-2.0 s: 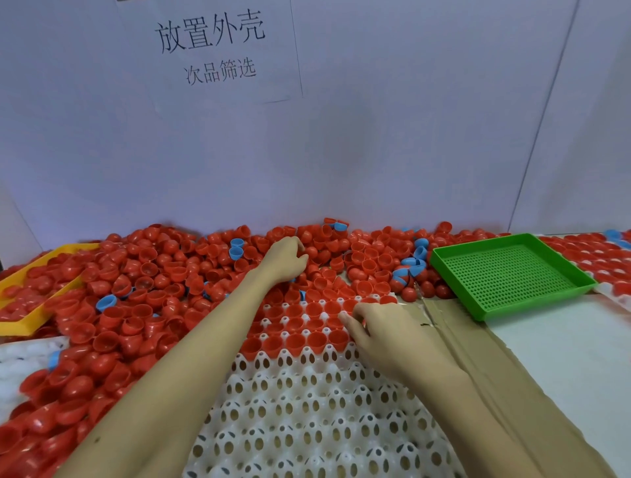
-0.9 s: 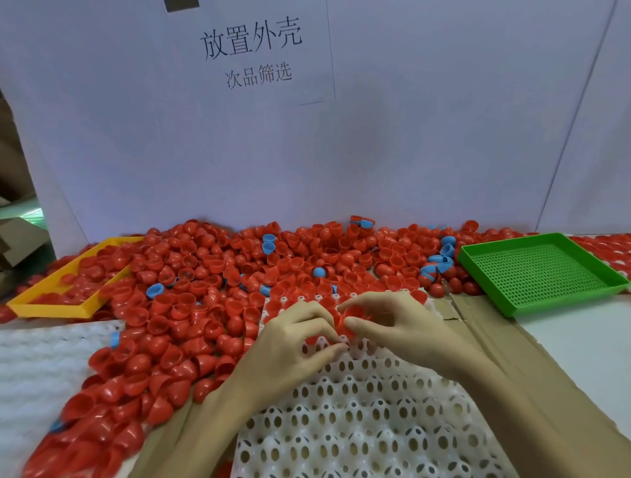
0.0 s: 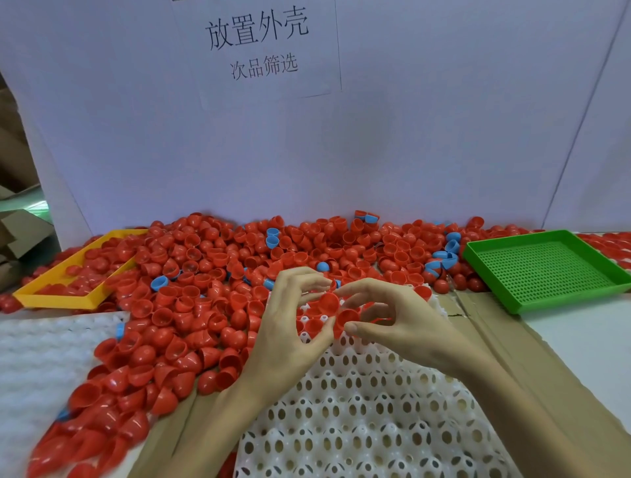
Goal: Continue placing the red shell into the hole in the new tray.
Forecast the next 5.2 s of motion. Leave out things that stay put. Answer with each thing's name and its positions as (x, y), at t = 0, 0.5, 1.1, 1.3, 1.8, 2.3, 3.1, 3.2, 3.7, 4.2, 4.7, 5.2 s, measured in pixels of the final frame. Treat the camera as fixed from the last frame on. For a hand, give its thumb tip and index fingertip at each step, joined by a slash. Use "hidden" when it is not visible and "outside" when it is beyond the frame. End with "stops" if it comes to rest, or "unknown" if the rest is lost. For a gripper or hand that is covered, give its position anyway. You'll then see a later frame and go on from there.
red plastic half shell: (347, 320) (345, 299) (345, 310) (377, 295) (423, 307) (419, 309) (416, 313) (414, 316) hidden hidden hidden hidden
red plastic half shell: (328, 304) (334, 315) (322, 309) hidden hidden hidden hidden hidden hidden hidden hidden hidden
left hand: (335, 316)/(331, 281) (327, 309)/(340, 295) (314, 286)/(333, 303) (324, 295)/(325, 294) (345, 339)/(349, 323) (345, 340)/(351, 324) (345, 339)/(353, 322) (345, 339)/(352, 322) (342, 329)/(350, 315) (302, 263)/(296, 270) (327, 294)/(334, 285) (345, 323)/(337, 306)
right hand: (344, 327)/(336, 294) (350, 297)/(345, 295) (344, 311)/(333, 300) (372, 291)/(363, 289) (418, 303)/(425, 289) (420, 302)/(421, 300) (420, 307)/(419, 310) (419, 309)/(421, 313) (397, 296)/(406, 314) (399, 294)/(407, 310) (390, 285)/(392, 279) (352, 314)/(345, 299)

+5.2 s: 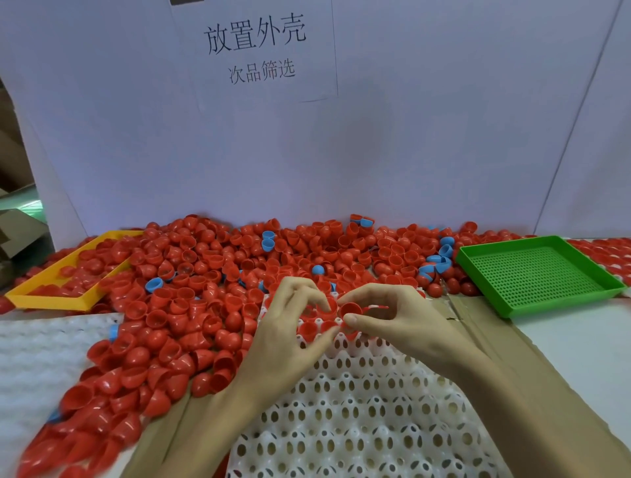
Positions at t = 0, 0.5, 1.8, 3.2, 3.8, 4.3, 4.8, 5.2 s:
red plastic half shell: (351, 313) (337, 320) (348, 320) hidden hidden hidden hidden hidden
red plastic half shell: (326, 306) (323, 310) (341, 304) hidden hidden hidden hidden hidden
left hand: (338, 325)/(331, 309) (327, 314)/(320, 287) (333, 315)/(338, 284) (359, 319)/(355, 321) (329, 258)/(333, 262) (318, 276)/(324, 277) (319, 343)/(330, 338) (334, 344)/(333, 347)
right hand: (345, 317)/(338, 302) (339, 328)/(328, 290) (355, 317)/(347, 310) (397, 299)/(400, 305) (393, 296)/(401, 305) (396, 298)/(403, 309) (352, 323)/(338, 288) (348, 315)/(344, 298)

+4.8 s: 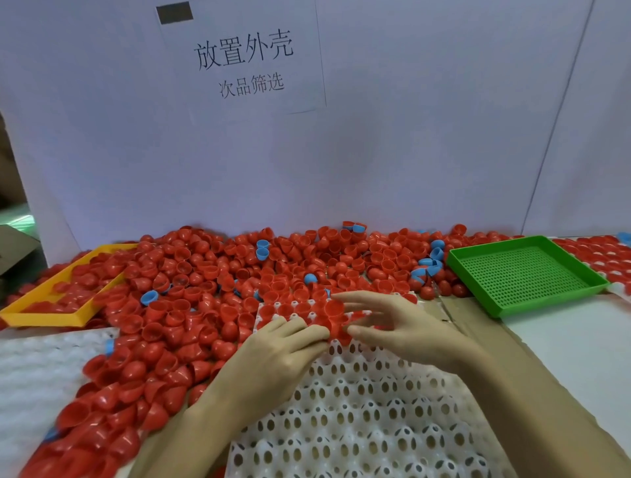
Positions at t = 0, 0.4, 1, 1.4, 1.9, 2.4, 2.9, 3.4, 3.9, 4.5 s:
red plastic half shell: (334, 309) (340, 310) (335, 315) (335, 319) (331, 324) (310, 332) (291, 340) (272, 348) stops
red plastic half shell: hidden hidden (319, 331) (318, 329) (307, 327) (301, 334) (270, 346) (269, 368) stops
left hand: (314, 350)/(325, 345) (329, 350)/(329, 353) (323, 331)/(323, 313) (328, 332)/(326, 312) (304, 309)/(319, 330) (301, 327)/(300, 318) (272, 342)/(277, 340) (267, 328)/(274, 330) (265, 285)/(278, 271) (268, 283)/(265, 262)
right hand: (347, 329)/(331, 294) (342, 321)/(337, 304) (332, 319)/(335, 300) (334, 309)/(327, 309) (326, 326)/(315, 304) (304, 359)/(308, 314) (324, 353)/(320, 346) stops

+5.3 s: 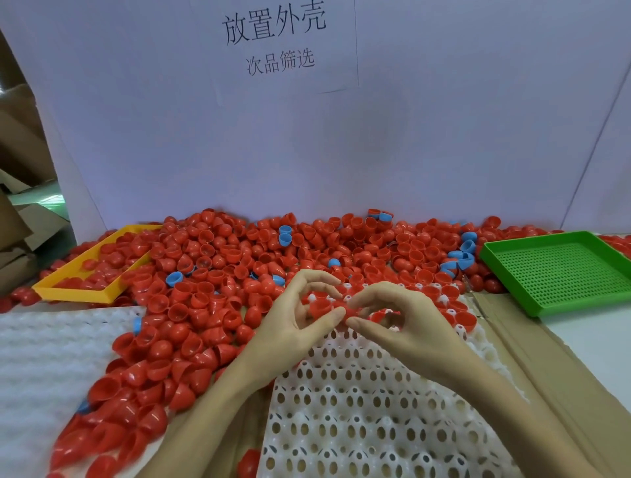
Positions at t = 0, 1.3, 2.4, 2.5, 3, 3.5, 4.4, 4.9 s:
red plastic half shell: (319, 309) (351, 337) (316, 361) stops
red plastic half shell: (344, 311) (365, 315) (317, 339) stops
red plastic half shell: hidden hidden hidden hidden hidden hidden (331, 333) (339, 315)
red plastic half shell: hidden hidden hidden hidden hidden hidden (350, 334) (367, 303)
left hand: (341, 309)/(339, 280) (352, 331)/(364, 318) (311, 314)/(308, 288) (310, 317)/(306, 287) (310, 319)/(308, 293) (312, 320)/(312, 300) (351, 347)/(352, 307) (345, 329)/(341, 294)
right hand: (349, 322)/(348, 309) (369, 288)/(355, 318) (403, 276)/(392, 271) (410, 260)/(405, 245) (412, 255)/(412, 239) (418, 259)/(419, 257) (348, 346)/(347, 333) (368, 319)/(362, 277)

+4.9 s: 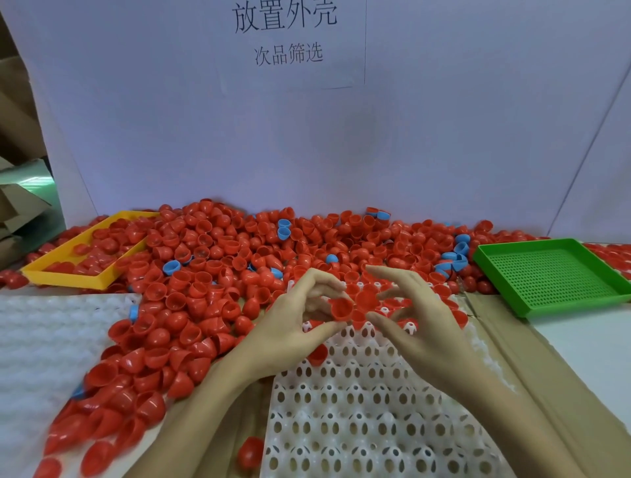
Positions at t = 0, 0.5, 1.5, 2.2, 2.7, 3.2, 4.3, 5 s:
red plastic half shell: (341, 309) (339, 312) (339, 354) stops
red plastic half shell: (367, 299) (360, 310) (337, 335) stops
red plastic half shell: hidden hidden hidden hidden (358, 305) (366, 308) (353, 319) (364, 324)
left hand: (347, 323)/(344, 288) (349, 316)/(347, 300) (318, 297)/(315, 303) (304, 292)/(304, 295) (353, 320)/(346, 283) (350, 322)/(347, 294) (346, 296)/(335, 296) (352, 324)/(362, 325)
right hand: (369, 314)/(365, 273) (367, 309)/(370, 293) (375, 281)/(362, 275) (389, 251)/(387, 252) (355, 314)/(356, 289) (359, 324)/(360, 298) (353, 323)/(349, 308) (371, 315)/(366, 321)

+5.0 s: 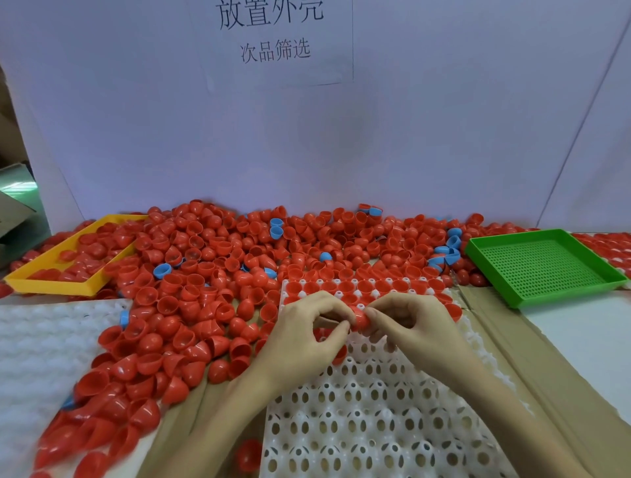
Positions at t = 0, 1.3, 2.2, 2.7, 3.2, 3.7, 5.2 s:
red plastic half shell: (360, 320) (361, 351) stops
red plastic half shell: hidden hidden (361, 310) (366, 306) (356, 304) (378, 306) (382, 349)
left hand: (348, 321)/(358, 322) (307, 247)/(304, 240) (359, 319)/(335, 318) (352, 314)/(337, 280) (333, 290)/(343, 296) (338, 298)/(349, 296) (276, 287)/(278, 282)
right hand: (367, 311)/(362, 317) (379, 298)/(376, 317) (371, 299)/(364, 289) (359, 318)/(355, 291) (364, 306)/(355, 305) (374, 296)/(377, 285) (373, 324)/(375, 331)

